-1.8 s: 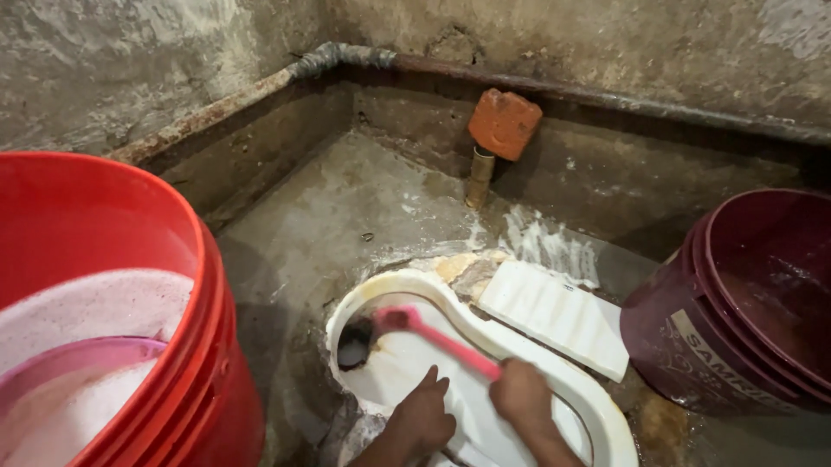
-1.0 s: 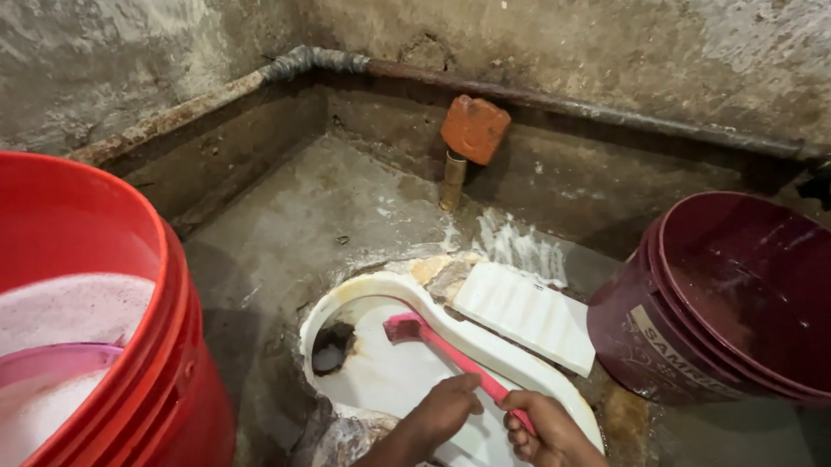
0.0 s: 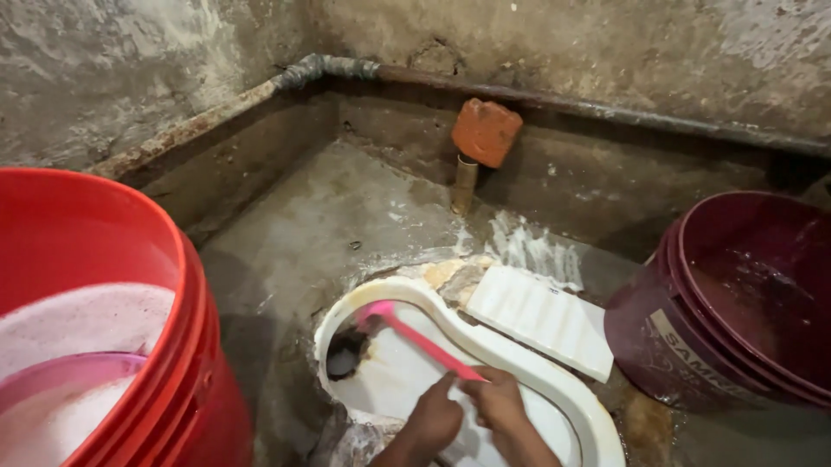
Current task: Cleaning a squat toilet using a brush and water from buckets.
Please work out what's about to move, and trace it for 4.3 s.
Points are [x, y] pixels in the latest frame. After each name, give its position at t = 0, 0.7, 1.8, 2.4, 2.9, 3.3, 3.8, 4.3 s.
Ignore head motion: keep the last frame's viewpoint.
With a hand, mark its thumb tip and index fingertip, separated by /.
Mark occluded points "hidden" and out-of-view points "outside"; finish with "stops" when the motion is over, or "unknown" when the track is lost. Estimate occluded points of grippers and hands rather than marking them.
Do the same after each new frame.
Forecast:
pink toilet brush: [428, 346] [451, 377] [443, 361] [429, 349] [408, 354] [444, 357] [402, 354] [413, 340]
left hand: [451, 406]/[455, 375] [460, 447]/[476, 429] [441, 428]/[457, 403] [440, 406]/[445, 378] [448, 401]/[444, 366] [436, 405]/[446, 371] [445, 406]/[430, 359] [437, 399]/[441, 354]
right hand: [467, 383]/[464, 374] [487, 450]/[486, 457] [466, 439]/[469, 437] [465, 403]/[473, 405] [437, 394]/[435, 401] [479, 407]/[471, 406] [428, 378]/[427, 387] [460, 397]/[453, 390]

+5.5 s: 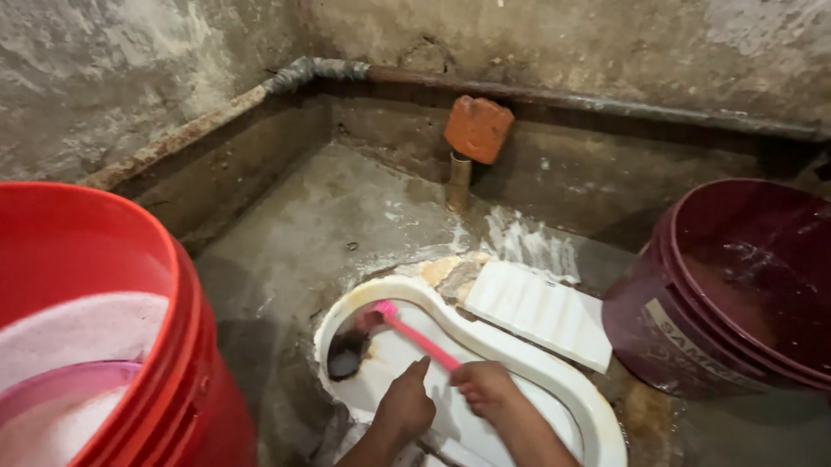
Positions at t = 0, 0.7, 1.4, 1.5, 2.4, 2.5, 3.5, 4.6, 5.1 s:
pink toilet brush: [422, 342] [420, 351] [424, 368] [440, 368] [380, 381] [417, 395] [382, 372] [458, 419] [585, 402]
left hand: [417, 399]/[422, 360] [409, 400]/[413, 365] [444, 422]/[457, 389] [442, 423]/[451, 390] [409, 406]/[408, 397] [430, 413]/[435, 398] [419, 405]/[416, 401] [486, 452]/[480, 431] [623, 443]/[584, 377]
right hand: [455, 378]/[461, 382] [442, 374]/[446, 380] [465, 400]/[462, 399] [481, 393]/[491, 398] [422, 400]/[434, 399] [485, 423]/[487, 409] [433, 403]/[430, 389] [534, 461]/[524, 429] [668, 433]/[661, 416]

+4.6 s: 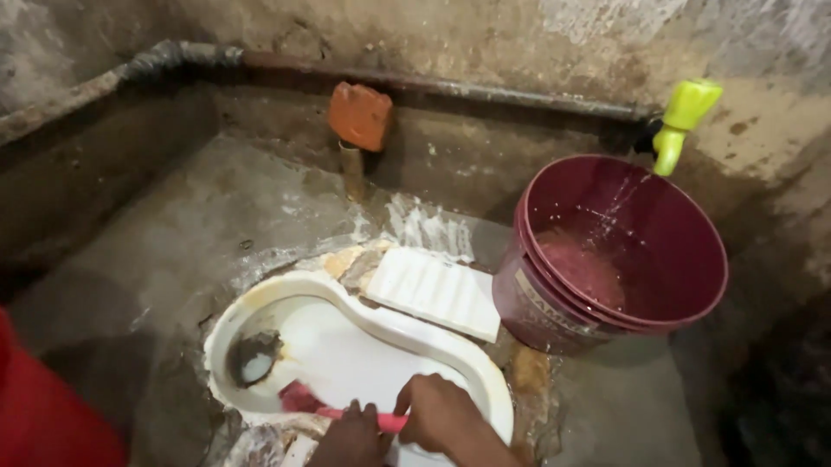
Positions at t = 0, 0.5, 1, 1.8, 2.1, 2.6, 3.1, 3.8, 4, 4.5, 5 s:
pink toilet brush: [357, 416] [467, 378] [480, 384] [452, 370] [393, 377] [440, 388] [471, 404] [451, 414] [505, 408] [475, 391] [468, 402]
left hand: [395, 443]/[390, 424] [505, 410]/[471, 355] [527, 424]/[502, 363] [505, 385]/[479, 343] [445, 413]/[440, 392] [481, 404]/[465, 355] [504, 403]/[491, 389] [477, 428]/[468, 391] [537, 412]/[527, 359] [483, 410]/[480, 389] [494, 413]/[477, 398]
right hand: [417, 443]/[410, 414] [526, 394]/[522, 380] [501, 390]/[519, 384] [503, 349]/[510, 340] [414, 383]/[427, 379] [498, 370]/[499, 365] [505, 390]/[523, 384] [479, 391]/[499, 377] [585, 375]/[599, 369] [541, 373]/[535, 362] [551, 378]/[541, 368]

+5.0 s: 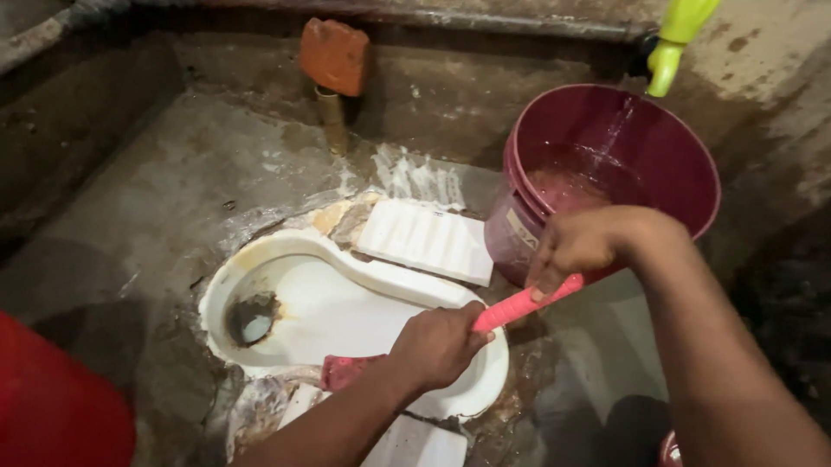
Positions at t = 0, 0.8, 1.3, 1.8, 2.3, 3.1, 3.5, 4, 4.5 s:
pink toilet brush: [461, 330] [294, 357] [246, 339] [242, 336] [246, 357] [244, 342] [296, 281] [342, 241] [363, 234]
left hand: [487, 339]/[470, 326] [322, 373]/[319, 357] [280, 370]/[282, 358] [285, 376]/[290, 358] [292, 386]/[283, 372] [281, 371]/[285, 349] [312, 299]/[315, 293] [375, 272]/[377, 242] [410, 266]/[385, 218]
right hand: [543, 300]/[533, 294] [352, 370]/[355, 373] [324, 393]/[317, 369] [308, 397]/[296, 374] [332, 389]/[307, 375] [314, 393]/[283, 365] [349, 320]/[321, 295] [392, 282]/[390, 278] [415, 267]/[412, 248]

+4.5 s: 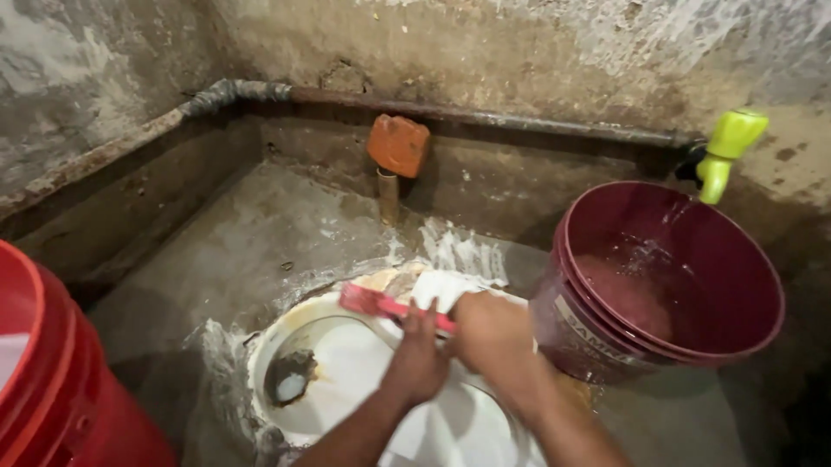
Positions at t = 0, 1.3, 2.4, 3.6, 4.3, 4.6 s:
pink toilet brush: [413, 314] [407, 389] [453, 385] [421, 239] [407, 278] [417, 273]
red plastic mug: hidden hidden hidden [654, 283] [635, 279] [635, 242]
left hand: [453, 349]/[432, 299] [428, 369]/[422, 368] [484, 405]/[484, 396] [435, 258]/[447, 246] [405, 298]/[417, 289] [410, 296]/[427, 289]
right hand: [463, 354]/[460, 334] [448, 354]/[422, 313] outside [696, 258]/[685, 238] [633, 237]/[632, 257] [643, 198]/[641, 219]

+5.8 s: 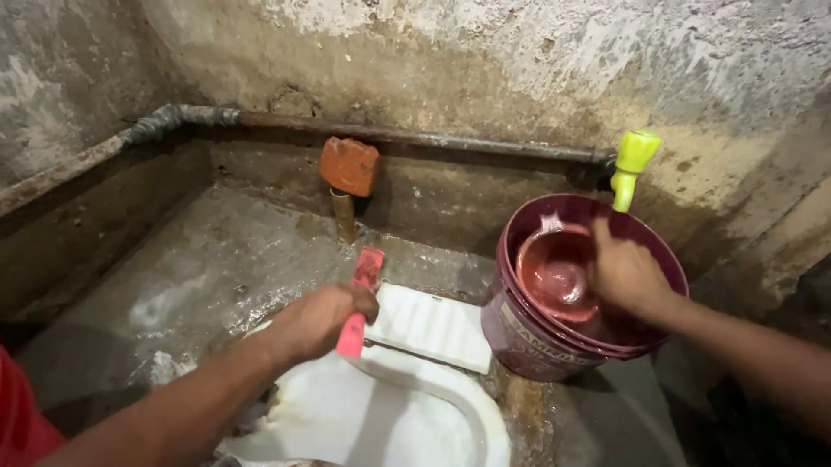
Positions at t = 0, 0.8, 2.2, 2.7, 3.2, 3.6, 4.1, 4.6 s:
pink toilet brush: [360, 304] [370, 303] [273, 355] [262, 355] [274, 350] [283, 351] [275, 335] [275, 305]
red plastic mug: [562, 274] [561, 259] [366, 350] [338, 271] [540, 211] [559, 284] [554, 282] [516, 206]
left hand: [361, 321]/[370, 316] [374, 330]/[382, 328] [287, 341]/[292, 338] [275, 354]/[281, 343] [276, 347]/[285, 345] [285, 350]/[295, 348] [278, 335]/[289, 327] [277, 301]/[291, 293]
right hand: [596, 255]/[605, 218] [590, 231]/[576, 230] [373, 333]/[365, 316] [342, 310]/[325, 269] [580, 182]/[583, 177] [575, 262]/[570, 243] [565, 261]/[557, 268] [553, 169]/[534, 172]

